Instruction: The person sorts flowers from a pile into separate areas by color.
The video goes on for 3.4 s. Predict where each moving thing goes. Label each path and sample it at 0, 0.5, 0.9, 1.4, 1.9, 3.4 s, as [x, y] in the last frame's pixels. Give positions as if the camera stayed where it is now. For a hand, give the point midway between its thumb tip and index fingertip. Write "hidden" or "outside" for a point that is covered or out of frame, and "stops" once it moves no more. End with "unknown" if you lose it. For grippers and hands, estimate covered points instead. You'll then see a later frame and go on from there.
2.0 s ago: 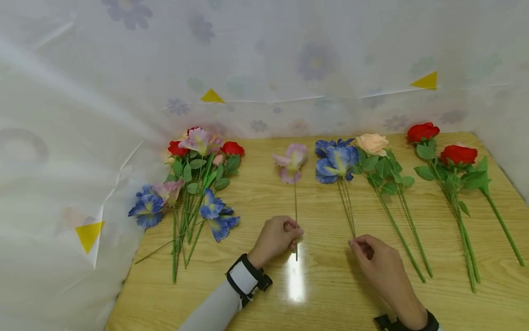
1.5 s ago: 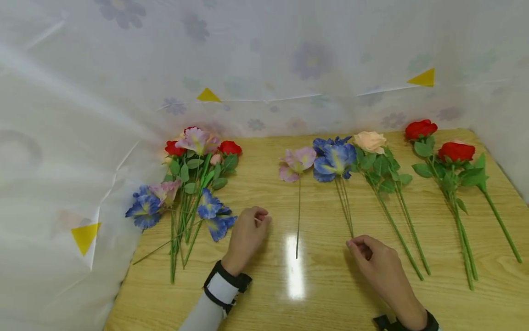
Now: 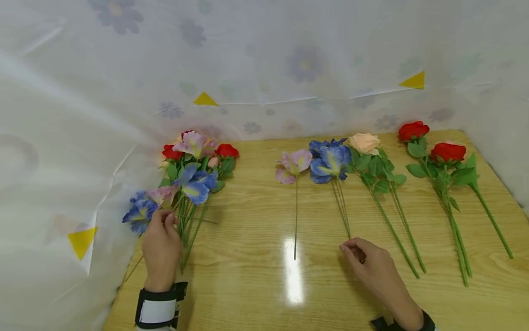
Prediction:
blue iris: [191, 189] [193, 176] [247, 180] [325, 149] [337, 171] [336, 171]
pink tulip: [200, 188] [200, 188] [200, 188] [200, 188] [200, 188] [202, 170]
left hand: [174, 214] [215, 203] [267, 212] [237, 208] [192, 232] [180, 225]
right hand: [343, 249] [309, 253] [281, 259] [334, 224] [354, 229] [352, 229]

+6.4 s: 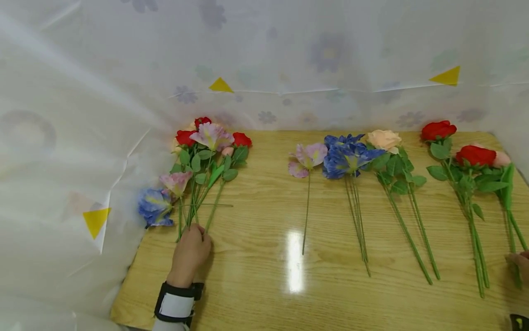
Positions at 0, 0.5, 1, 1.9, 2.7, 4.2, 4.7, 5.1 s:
red rose: [228, 172] [227, 168] [223, 133] [350, 156] [453, 148] [437, 190] stops
pink iris: [212, 143] [212, 143] [212, 143] [212, 143] [212, 143] [212, 143] [223, 138] [255, 159]
left hand: [207, 233] [209, 220] [223, 214] [315, 252] [218, 220] [200, 228] [205, 211] [204, 206]

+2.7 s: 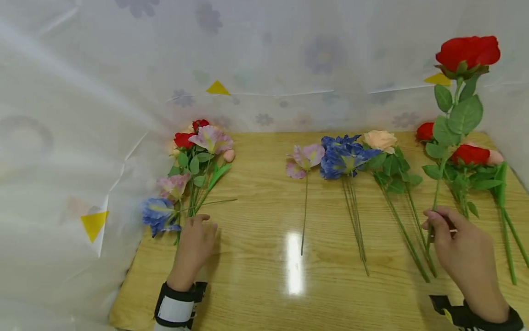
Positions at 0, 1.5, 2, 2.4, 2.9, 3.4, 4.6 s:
red rose: [446, 147] [433, 189] stops
red rose: [184, 166] [184, 168] [191, 161] [177, 161] [167, 148] [135, 135] [320, 134]
small red rosebud: [199, 159] [199, 159] [202, 147] [204, 160] [223, 168] stops
pink iris: [212, 145] [212, 145] [221, 139] [253, 160] stops
left hand: [216, 221] [199, 229] [203, 212] [202, 207] [189, 204] [151, 206] [302, 233]
right hand: [430, 214] [456, 247] [447, 240] [442, 237] [439, 239] [434, 238] [324, 222]

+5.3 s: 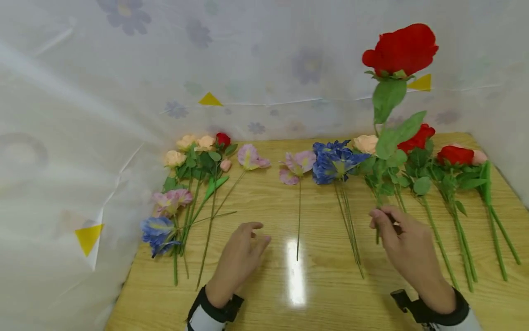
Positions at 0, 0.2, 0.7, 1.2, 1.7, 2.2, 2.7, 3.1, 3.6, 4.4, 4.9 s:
red rose: [384, 143] [421, 151] [438, 179] [432, 187] [416, 190] stops
small red rosebud: [217, 177] [217, 177] [217, 177] [217, 178] [208, 173] [199, 162] [195, 148] [284, 130] [336, 139] [446, 149] [441, 177]
blue iris: [164, 233] [164, 233] [164, 233] [164, 233] [164, 233] [164, 233] [164, 233] [164, 233] [164, 233] [164, 233] [148, 235]
left hand: [269, 233] [226, 234] [208, 247] [210, 244] [207, 236] [203, 228] [220, 231] [282, 249] [312, 259] [198, 225] [199, 234]
right hand: [375, 217] [419, 216] [451, 237] [449, 241] [450, 245] [451, 240] [410, 226] [331, 233] [321, 247] [447, 227] [460, 243]

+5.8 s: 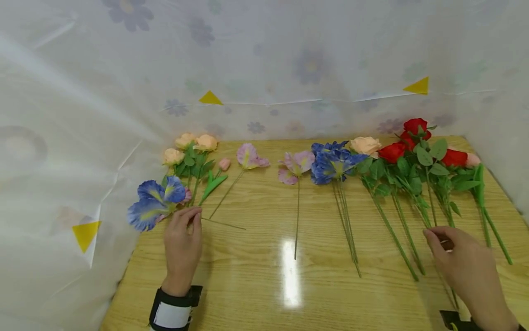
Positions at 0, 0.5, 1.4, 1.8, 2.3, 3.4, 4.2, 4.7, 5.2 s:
blue iris: [169, 208] [231, 208] [354, 178] [360, 187] [363, 189] [366, 193] stops
pink iris: [184, 199] [184, 199] [184, 199] [184, 199] [172, 205] [156, 182] [273, 180] [294, 174] [306, 179]
left hand: [202, 213] [258, 229] [233, 229] [184, 233] [179, 241] [183, 217] [288, 227] [258, 211] [220, 216]
right hand: [425, 235] [305, 255] [361, 225] [372, 233] [370, 236] [378, 227] [291, 243] [298, 238] [308, 235]

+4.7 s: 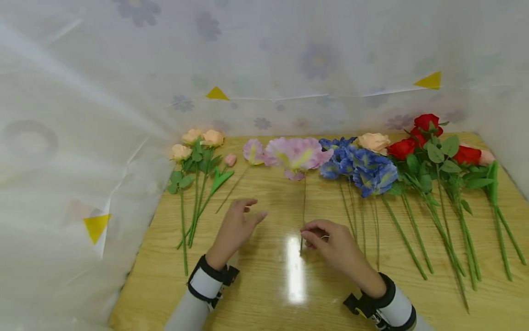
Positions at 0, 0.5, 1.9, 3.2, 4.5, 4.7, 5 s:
pink iris: [300, 170] [313, 175] [273, 200] stops
pink iris: [250, 163] [250, 164] [297, 132] [298, 179] stops
peach rose: [181, 187] [181, 187] [181, 187] [181, 187] [195, 148] [241, 132] [269, 138]
left hand: [263, 207] [226, 211] [291, 234] [192, 232] [207, 210] [243, 218] [288, 233]
right hand: [303, 235] [314, 231] [300, 218] [306, 233] [295, 240] [285, 245] [281, 250]

